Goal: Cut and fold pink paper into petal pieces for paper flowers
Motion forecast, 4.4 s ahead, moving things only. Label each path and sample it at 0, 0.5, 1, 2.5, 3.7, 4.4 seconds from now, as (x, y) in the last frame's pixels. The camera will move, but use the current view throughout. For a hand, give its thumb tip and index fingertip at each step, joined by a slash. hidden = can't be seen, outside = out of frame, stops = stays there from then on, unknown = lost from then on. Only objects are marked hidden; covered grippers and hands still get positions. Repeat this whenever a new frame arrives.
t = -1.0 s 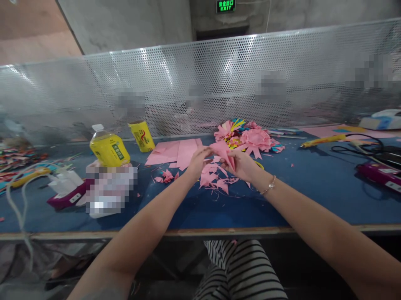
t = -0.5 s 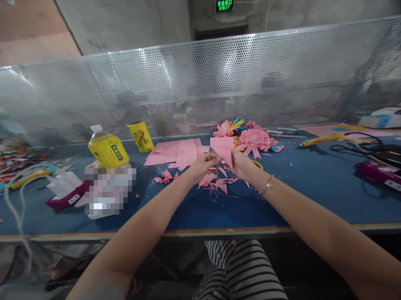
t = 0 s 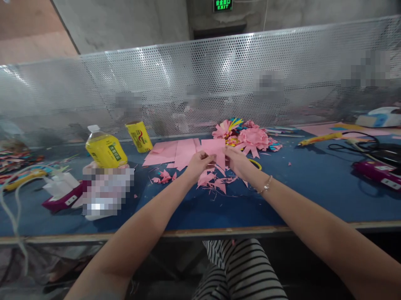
folded pink paper piece: (215, 152) (214, 148) (205, 142) (201, 136) stops
red and yellow scissors: (251, 165) (251, 165) (236, 165) hidden (225, 161) (225, 160)
left hand: (217, 155)/(210, 159) (208, 148)/(207, 151) (204, 151)/(201, 149) (203, 145)/(202, 148) (202, 148)/(202, 150) (202, 148)/(201, 150)
right hand: (221, 150)/(218, 152) (222, 156)/(222, 161) (238, 167)/(241, 168) unknown

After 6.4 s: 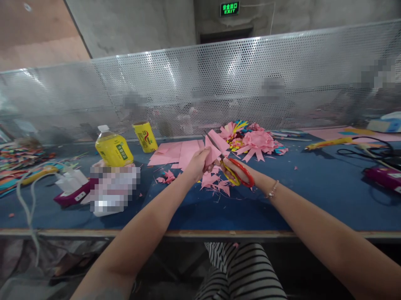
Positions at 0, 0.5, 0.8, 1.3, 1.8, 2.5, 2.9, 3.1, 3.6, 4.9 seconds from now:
folded pink paper piece: (214, 148) (213, 148) (214, 148) (214, 149) (216, 151) (215, 155) (216, 157) (217, 158) (218, 158) (215, 155)
red and yellow scissors: (229, 165) (230, 165) (230, 165) (230, 164) (231, 163) (236, 162) (236, 168) (239, 172) stops
left hand: (212, 148)/(213, 156) (210, 148)/(213, 156) (210, 149)/(214, 157) (211, 149)/(214, 158) (214, 151)/(215, 159) (211, 151)/(214, 157) (213, 154)/(211, 156) (215, 154)/(211, 159) (217, 156)/(212, 162) (212, 151)/(208, 158)

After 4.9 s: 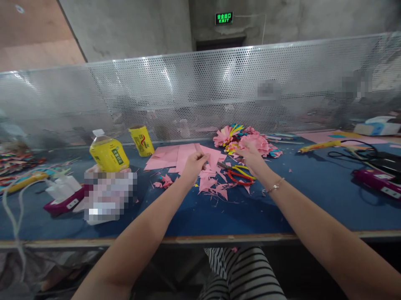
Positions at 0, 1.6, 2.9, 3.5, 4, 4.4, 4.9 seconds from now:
folded pink paper piece: (212, 158) (219, 161) (221, 167) (220, 165) (221, 165) (221, 164) (220, 161)
left hand: (210, 155)/(205, 162) (220, 168)/(219, 162) (223, 162)/(223, 171) (220, 169)/(219, 168) (219, 170)/(220, 164) (215, 165)/(216, 161) (207, 162)/(213, 157)
right hand: (235, 150)/(237, 142) (222, 167)/(219, 158) (222, 164)/(225, 165) (222, 165)/(224, 162) (223, 165)/(226, 163) (224, 165)/(224, 160) (232, 157)/(227, 152)

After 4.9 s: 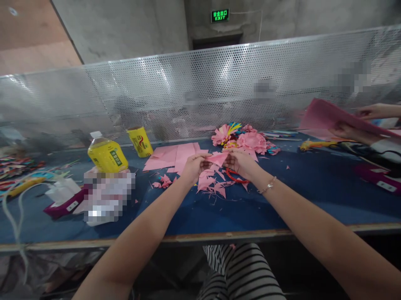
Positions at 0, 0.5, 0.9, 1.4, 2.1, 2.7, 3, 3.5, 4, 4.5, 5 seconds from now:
folded pink paper piece: (218, 160) (218, 161) (222, 161) (224, 167) (225, 170) (226, 171) (226, 172) (221, 170) (219, 163) (220, 161) (221, 158)
left hand: (205, 161)/(211, 156) (208, 160)/(214, 157) (219, 164)/(214, 163) (225, 169)/(219, 169) (225, 167)/(222, 171) (227, 168)/(221, 172) (227, 169)/(221, 171) (222, 164)/(217, 169) (220, 165)/(217, 168) (221, 166)/(218, 168) (222, 170)/(219, 169)
right hand: (229, 156)/(225, 151) (221, 157)/(223, 153) (222, 159)/(223, 150) (221, 156)/(221, 154) (219, 159)/(222, 161) (221, 157)/(223, 162) (223, 155)/(225, 161) (219, 158)/(223, 162) (218, 160)/(222, 162) (220, 160)/(225, 163) (221, 158)/(225, 160)

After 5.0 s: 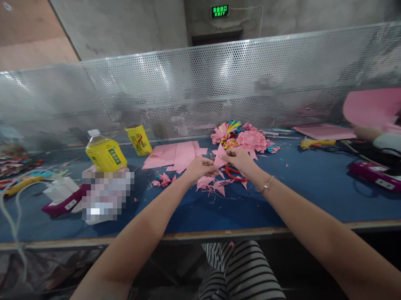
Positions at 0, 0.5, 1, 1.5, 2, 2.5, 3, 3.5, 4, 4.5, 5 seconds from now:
folded pink paper piece: (221, 157) (224, 153) (223, 153) (220, 158) (217, 162) (217, 166) (217, 167) (219, 162) (218, 162) (218, 162) (213, 169)
left hand: (221, 168)/(219, 167) (220, 170)/(217, 168) (219, 164)/(217, 166) (220, 179)/(217, 179) (220, 168)/(215, 172) (217, 165)/(213, 170) (219, 166)/(213, 169) (221, 169)/(217, 172) (220, 170)/(214, 169) (219, 166)/(216, 166) (212, 157)/(209, 167)
right hand: (220, 157)/(224, 158) (224, 152)/(228, 152) (224, 153)/(227, 153) (220, 158)/(224, 158) (217, 163)/(224, 164) (216, 167)/(225, 167) (215, 167)/(225, 167) (219, 161)/(225, 162) (218, 161)/(225, 163) (218, 163)/(226, 164) (215, 171)/(222, 170)

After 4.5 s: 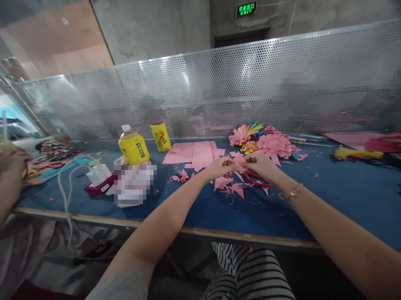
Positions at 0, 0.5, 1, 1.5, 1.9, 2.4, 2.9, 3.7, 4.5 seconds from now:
folded pink paper piece: (238, 163) (233, 170) (237, 166) (236, 168) (228, 164) (229, 164) (237, 160) (234, 158) (238, 164)
left hand: (240, 167)/(235, 167) (233, 157)/(229, 167) (240, 166)/(231, 172) (236, 163)/(232, 167) (225, 153)/(224, 160) (227, 154)/(227, 155) (233, 167)/(237, 163) (226, 160)/(229, 155) (234, 166)/(234, 160)
right hand: (239, 164)/(247, 166) (235, 172)/(243, 172) (236, 168)/(243, 168) (236, 170)/(242, 171) (238, 168)/(238, 168) (236, 167)/(237, 168) (237, 165)/(242, 167) (241, 160)/(249, 160) (240, 165)/(239, 163)

